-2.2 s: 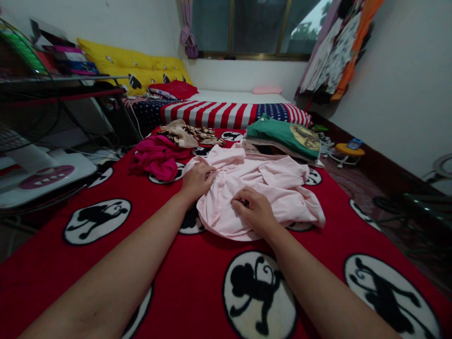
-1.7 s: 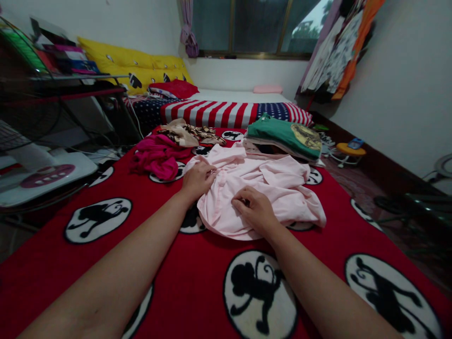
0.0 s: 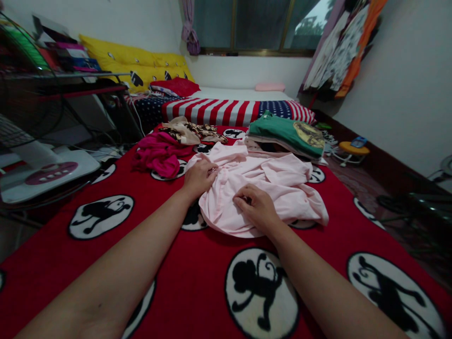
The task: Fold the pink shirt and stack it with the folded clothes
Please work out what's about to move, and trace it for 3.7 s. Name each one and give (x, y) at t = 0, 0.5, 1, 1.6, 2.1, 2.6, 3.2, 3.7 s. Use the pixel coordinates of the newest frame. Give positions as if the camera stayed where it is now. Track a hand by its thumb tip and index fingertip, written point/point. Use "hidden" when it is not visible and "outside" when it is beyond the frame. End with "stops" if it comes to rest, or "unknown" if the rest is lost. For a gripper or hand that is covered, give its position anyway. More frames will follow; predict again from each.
light pink shirt: (257, 185) (257, 184) (257, 184) (257, 185) (257, 184) (257, 184) (255, 182) (239, 189)
left hand: (218, 171)/(218, 168) (218, 171)/(218, 168) (218, 171)/(218, 168) (218, 171)/(218, 168) (218, 171)/(218, 168) (217, 169)/(218, 167) (180, 152)/(177, 151) (123, 184)/(127, 181)

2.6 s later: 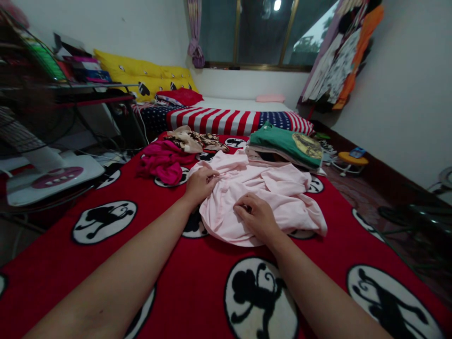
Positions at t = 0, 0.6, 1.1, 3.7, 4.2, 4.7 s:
light pink shirt: (257, 193) (255, 191) (240, 198) (298, 236) (261, 251) (250, 251)
left hand: (219, 177)/(219, 175) (184, 161)/(181, 159) (129, 190)/(132, 188) (50, 136)/(79, 132) unknown
right hand: (238, 207)/(235, 210) (239, 207)/(237, 211) (236, 207)/(236, 211) outside outside/(425, 322) (380, 264)/(376, 264)

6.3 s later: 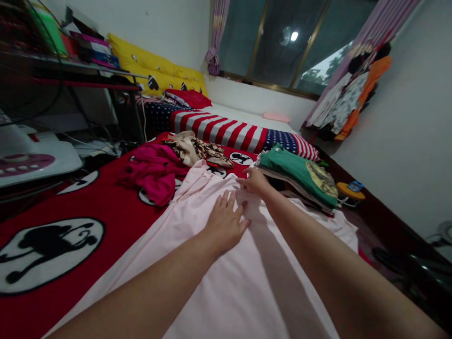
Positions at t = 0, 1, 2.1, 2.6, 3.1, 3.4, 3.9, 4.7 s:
light pink shirt: (244, 268) (247, 270) (235, 272) (237, 269) (237, 270) (238, 270) (239, 283) (247, 286)
left hand: (249, 220)/(245, 202) (250, 220)/(249, 202) (205, 178)/(207, 170) (182, 175)/(179, 174) (179, 162)/(178, 158) (163, 155)/(164, 151) (191, 149)/(201, 145) (236, 207)/(235, 204)
right hand: (237, 181)/(242, 179) (281, 199)/(277, 196) (245, 217)/(241, 205) (245, 217)/(242, 206) unknown

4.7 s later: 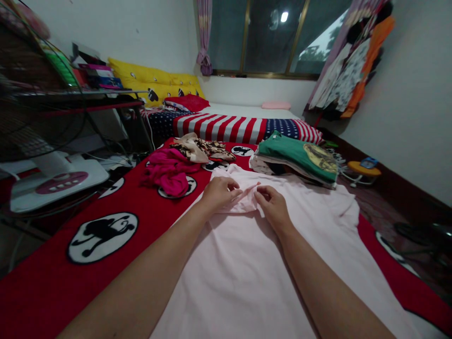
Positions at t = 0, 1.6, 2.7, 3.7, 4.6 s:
light pink shirt: (256, 252) (256, 251) (254, 257) (256, 294) (287, 277)
left hand: (240, 192)/(239, 190) (219, 180)/(213, 168) (227, 186)/(227, 186) (128, 315)/(142, 290) (267, 258)/(269, 254)
right hand: (256, 192)/(255, 191) (251, 200)/(255, 194) (256, 195)/(257, 184) (251, 200)/(247, 182) (278, 193)/(276, 183)

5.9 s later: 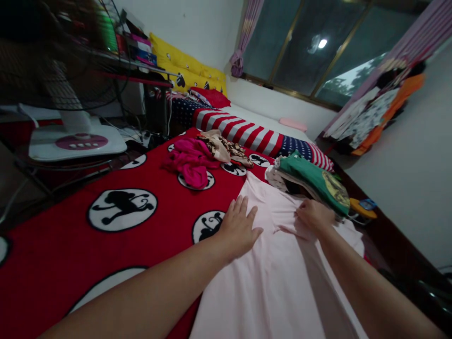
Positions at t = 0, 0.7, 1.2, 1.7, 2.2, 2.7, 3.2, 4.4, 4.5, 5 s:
light pink shirt: (279, 259) (274, 252) (272, 251) (273, 252) (280, 259) (278, 257) (280, 271) (289, 303) (289, 307) (294, 283)
right hand: (301, 209)/(301, 208) (267, 184)/(266, 185) (252, 170)/(252, 169) (269, 177)/(268, 178) (294, 208)/(296, 208) (300, 209)/(302, 211) (293, 230)/(296, 233) outside outside outside

